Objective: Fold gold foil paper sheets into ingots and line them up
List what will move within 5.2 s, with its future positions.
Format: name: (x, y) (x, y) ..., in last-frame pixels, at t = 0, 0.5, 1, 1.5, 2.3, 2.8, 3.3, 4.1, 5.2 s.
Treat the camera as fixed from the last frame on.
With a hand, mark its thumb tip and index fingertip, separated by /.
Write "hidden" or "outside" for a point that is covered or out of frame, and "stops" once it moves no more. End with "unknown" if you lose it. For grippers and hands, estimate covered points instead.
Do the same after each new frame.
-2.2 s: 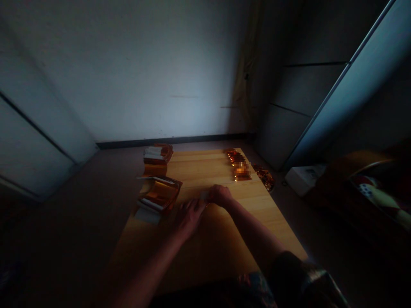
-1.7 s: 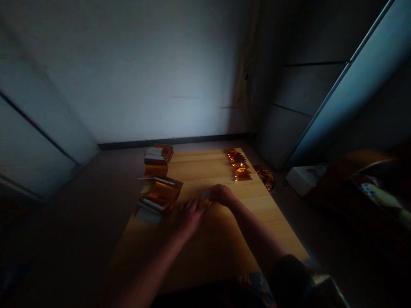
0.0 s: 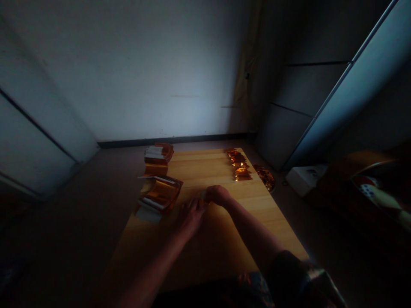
folded gold foil ingot: (202, 198) (204, 199) (206, 198) (209, 199) (210, 203) stops
left hand: (200, 213)/(208, 204) (200, 213)/(207, 206) (202, 212)/(205, 209) (204, 203)/(204, 205) (200, 205)/(204, 209) (205, 208)/(207, 204) stops
right hand: (207, 199)/(207, 197) (210, 203)/(209, 198) (213, 198)/(212, 199) (213, 208)/(212, 205) (215, 212)/(213, 207) (212, 208)/(210, 209) (213, 206)/(209, 205) (210, 205)/(211, 202) (212, 202)/(213, 201)

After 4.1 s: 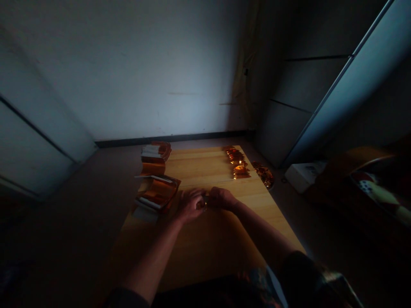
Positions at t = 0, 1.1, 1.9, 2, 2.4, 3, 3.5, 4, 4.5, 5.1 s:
right hand: (208, 203)/(209, 200) (210, 200)/(211, 199) (211, 202)/(212, 201) (211, 201)/(212, 202) (206, 204)/(207, 203) (213, 200)/(212, 201) (216, 198)/(214, 199) (209, 203)/(206, 201) (207, 198)/(207, 197) (210, 207)/(206, 206)

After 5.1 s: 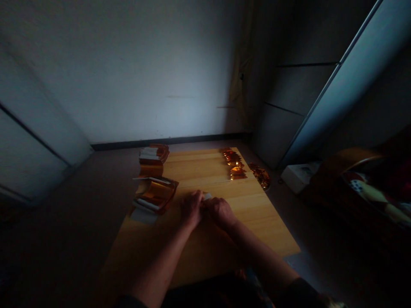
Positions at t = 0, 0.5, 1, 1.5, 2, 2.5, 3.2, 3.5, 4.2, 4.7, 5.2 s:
left hand: (204, 205)/(204, 196) (199, 204)/(205, 197) (201, 201)/(205, 198) (199, 197)/(202, 194) (199, 197)/(203, 195) (201, 197)/(204, 197) (202, 200)/(204, 203) (202, 205)/(207, 202) stops
right hand: (208, 208)/(204, 207) (212, 205)/(210, 202) (213, 201)/(211, 202) (216, 197)/(214, 196) (216, 197)/(214, 198) (217, 198)/(215, 199) (218, 194)/(217, 196) (219, 193)/(217, 195) (212, 198)/(216, 196) (218, 196)/(217, 195) (221, 192)/(217, 190)

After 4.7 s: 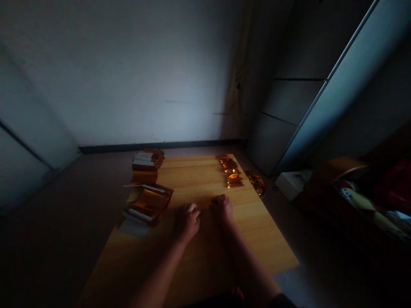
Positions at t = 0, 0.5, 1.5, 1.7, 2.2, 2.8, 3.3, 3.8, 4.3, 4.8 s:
left hand: (196, 216)/(202, 213) (197, 217)/(202, 214) (197, 217)/(203, 212) (197, 217)/(203, 213) (194, 220)/(201, 214) (195, 219)/(199, 219) (195, 219)/(199, 218) (200, 211)/(201, 208) (199, 208)/(200, 208) (197, 205)/(197, 209)
right hand: (214, 204)/(213, 203) (217, 200)/(214, 197) (208, 201)/(208, 198) (213, 198)/(210, 196) (200, 203)/(206, 198) (206, 199)/(208, 197) (204, 208)/(206, 201) (209, 206)/(206, 205) (209, 208)/(208, 207) (209, 203)/(208, 206)

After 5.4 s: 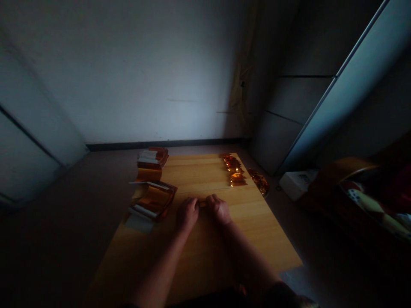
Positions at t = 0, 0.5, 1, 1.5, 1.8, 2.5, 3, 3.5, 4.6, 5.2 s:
folded gold foil ingot: (202, 204) (201, 204) (202, 203) (202, 203) (202, 203) (202, 201) (202, 201) (203, 201) (240, 188) (239, 183)
right hand: (208, 202)/(207, 203) (206, 202)/(207, 205) (207, 203)/(207, 204) (209, 202)/(208, 204) (209, 202)/(208, 203) (210, 201)/(209, 203) (212, 201)/(211, 204) (212, 200)/(212, 204) (250, 190)/(249, 193) (250, 187)/(249, 189)

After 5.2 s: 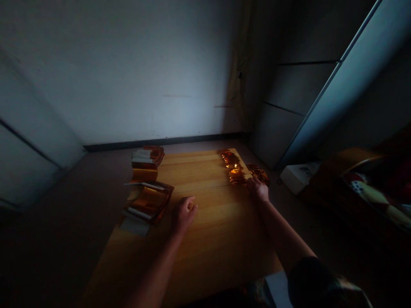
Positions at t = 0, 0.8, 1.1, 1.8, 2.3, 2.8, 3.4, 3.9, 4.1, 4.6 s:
gold foil sheet with white back: hidden (150, 197) (150, 197) (149, 201) (176, 191) (198, 208) (203, 215) (200, 206) stops
left hand: (194, 206)/(195, 199) (193, 204)/(197, 200) (171, 201)/(170, 197) (158, 204)/(159, 210) (173, 190)/(178, 187) (187, 209)/(187, 200) (186, 232)/(199, 215) (194, 217)/(199, 214) (197, 209)/(199, 210) (196, 208)/(195, 191)
right hand: (249, 183)/(248, 185) (216, 202)/(216, 206) (206, 199)/(207, 203) (207, 199)/(206, 203) (201, 199)/(197, 207) (207, 192)/(211, 182) (203, 198)/(203, 199) (208, 200)/(205, 198) (218, 206)/(211, 202) (210, 197)/(209, 197)

